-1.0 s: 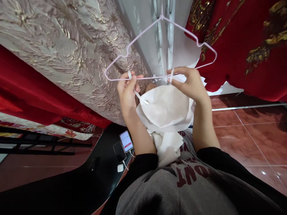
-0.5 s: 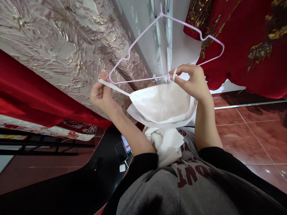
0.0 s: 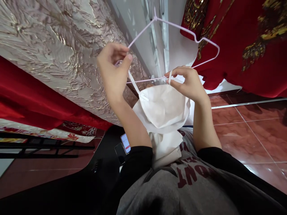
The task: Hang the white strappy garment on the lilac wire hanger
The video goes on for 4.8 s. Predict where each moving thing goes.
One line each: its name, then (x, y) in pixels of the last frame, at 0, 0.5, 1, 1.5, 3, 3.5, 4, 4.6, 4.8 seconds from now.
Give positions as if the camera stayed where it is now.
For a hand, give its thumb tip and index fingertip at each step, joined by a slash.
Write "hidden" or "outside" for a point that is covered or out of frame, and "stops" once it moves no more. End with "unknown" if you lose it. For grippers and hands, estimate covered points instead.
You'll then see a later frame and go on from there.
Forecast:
white strappy garment: (164, 118) (165, 117) (170, 114) (169, 117) (162, 117) (165, 117) stops
left hand: (128, 61)/(129, 53) (124, 71)/(133, 72) (124, 68)/(131, 76) (129, 72)/(134, 78) (112, 80)/(108, 76) (121, 75)/(128, 81) (119, 71)/(128, 81) (120, 75)/(128, 82) (120, 75)/(128, 82)
right hand: (167, 81)/(166, 81) (171, 72)/(172, 72) (204, 44)/(205, 42) (199, 50)/(203, 43) (162, 82)/(161, 80) (193, 68)/(194, 63) (198, 45)/(193, 55) (187, 41)/(188, 53) (210, 29)/(205, 26)

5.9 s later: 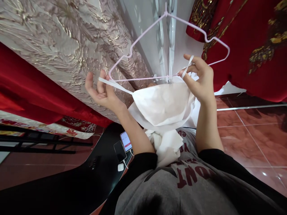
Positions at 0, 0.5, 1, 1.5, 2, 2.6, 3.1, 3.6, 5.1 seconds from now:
white strappy garment: (163, 116) (166, 116) (169, 116) (173, 114) (173, 116) (169, 117) (166, 118) (166, 116) (166, 114)
left hand: (109, 80)/(89, 74) (133, 54)/(124, 37) (104, 74)/(123, 79) (106, 74)/(124, 80) (109, 72)/(125, 80) (104, 70)/(126, 80) (128, 74)/(137, 83) (100, 68)/(100, 63) (126, 71)/(133, 79)
right hand: (180, 73)/(182, 57) (176, 76)/(178, 63) (177, 74)/(181, 60) (215, 54)/(217, 49) (213, 50)/(210, 56) (193, 64)/(185, 60) (168, 79)/(164, 79) (170, 79)/(166, 79) (203, 43)/(203, 16)

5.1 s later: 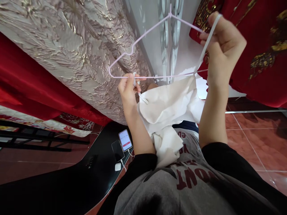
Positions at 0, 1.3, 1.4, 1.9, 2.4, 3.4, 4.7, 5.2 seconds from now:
lilac wire hanger: (169, 48) (169, 49) (171, 50) (174, 49) (170, 49) (172, 48) (169, 48) (167, 49)
left hand: (131, 69)/(136, 78) (124, 73)/(130, 73) (112, 78)/(118, 73) (138, 57)/(139, 55) (124, 66)/(131, 73) (130, 69)/(135, 73) (130, 69)/(137, 73) (127, 67)/(133, 72)
right hand: (208, 46)/(211, 19) (178, 73)/(176, 79) (180, 72)/(177, 78) (176, 77)/(178, 79) (180, 75)/(181, 72) (204, 60)/(207, 49) (188, 72)/(186, 67) (197, 71)/(199, 66)

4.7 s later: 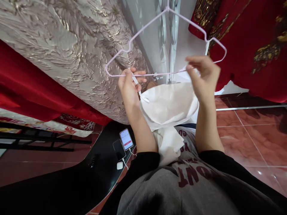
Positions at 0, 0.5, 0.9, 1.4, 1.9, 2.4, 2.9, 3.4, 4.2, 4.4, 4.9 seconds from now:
lilac wire hanger: (167, 44) (165, 45) (168, 45) (168, 44) (170, 44) (176, 45) (175, 43) (170, 44) (173, 44) (173, 44) (169, 44)
left hand: (127, 67)/(134, 71) (123, 65)/(130, 71) (125, 65)/(131, 72) (130, 66)/(135, 71) (127, 68)/(133, 73) (109, 79)/(109, 72) (127, 51)/(133, 58) (116, 68)/(123, 70) (123, 69)/(123, 74) (123, 68)/(122, 72) (138, 78)/(141, 81)
right hand: (186, 69)/(185, 64) (197, 67)/(198, 62) (203, 65)/(200, 64) (227, 38)/(247, 0) (217, 60)/(208, 58) (189, 66)/(188, 61) (186, 70)/(188, 66) (192, 66)/(196, 56) (198, 40)/(204, 27) (184, 67)/(188, 58) (177, 74)/(175, 74)

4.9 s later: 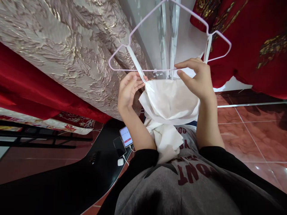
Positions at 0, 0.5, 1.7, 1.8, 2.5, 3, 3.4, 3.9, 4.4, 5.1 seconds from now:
lilac wire hanger: (170, 36) (173, 36) (162, 36) (163, 36) (162, 38) (167, 38) (171, 36) (170, 37) (170, 36) (173, 35)
left hand: (136, 73)/(139, 77) (97, 56)/(99, 43) (135, 63)/(136, 67) (135, 63)/(136, 67) (139, 65)/(141, 67) (110, 80)/(105, 67) (127, 54)/(126, 46) (111, 61)/(115, 62) (116, 62)/(116, 67) (121, 62)/(119, 68)
right hand: (177, 69)/(175, 69) (178, 68)/(180, 72) (209, 43)/(214, 14) (222, 38)/outside (177, 67)/(170, 65) (188, 62)/(185, 51) (188, 62)/(187, 51) (186, 62)/(189, 50) (231, 42)/(228, 49) (191, 59)/(190, 55)

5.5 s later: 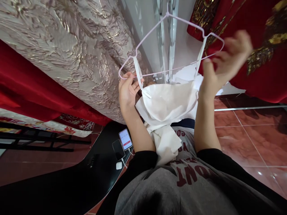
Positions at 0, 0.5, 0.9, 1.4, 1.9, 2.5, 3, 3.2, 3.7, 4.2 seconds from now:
lilac wire hanger: (170, 45) (167, 46) (171, 46) (170, 46) (168, 44) (164, 46) (168, 45) (163, 48) (167, 47) (170, 47)
left hand: (132, 73)/(132, 75) (122, 75)/(138, 72) (86, 69)/(100, 49) (114, 75)/(120, 72) (128, 74)/(129, 72) (133, 68)/(138, 74) (135, 67)/(140, 73) (131, 67)/(138, 73) (113, 78)/(99, 74) (123, 53)/(125, 43)
right hand: (203, 63)/(224, 43) (169, 78)/(166, 75) (171, 78)/(168, 75) (170, 79)/(168, 75) (201, 63)/(205, 54) (201, 43)/(203, 25) (200, 58)/(196, 61) (169, 80)/(167, 77) (174, 82)/(171, 76) (177, 80)/(176, 77)

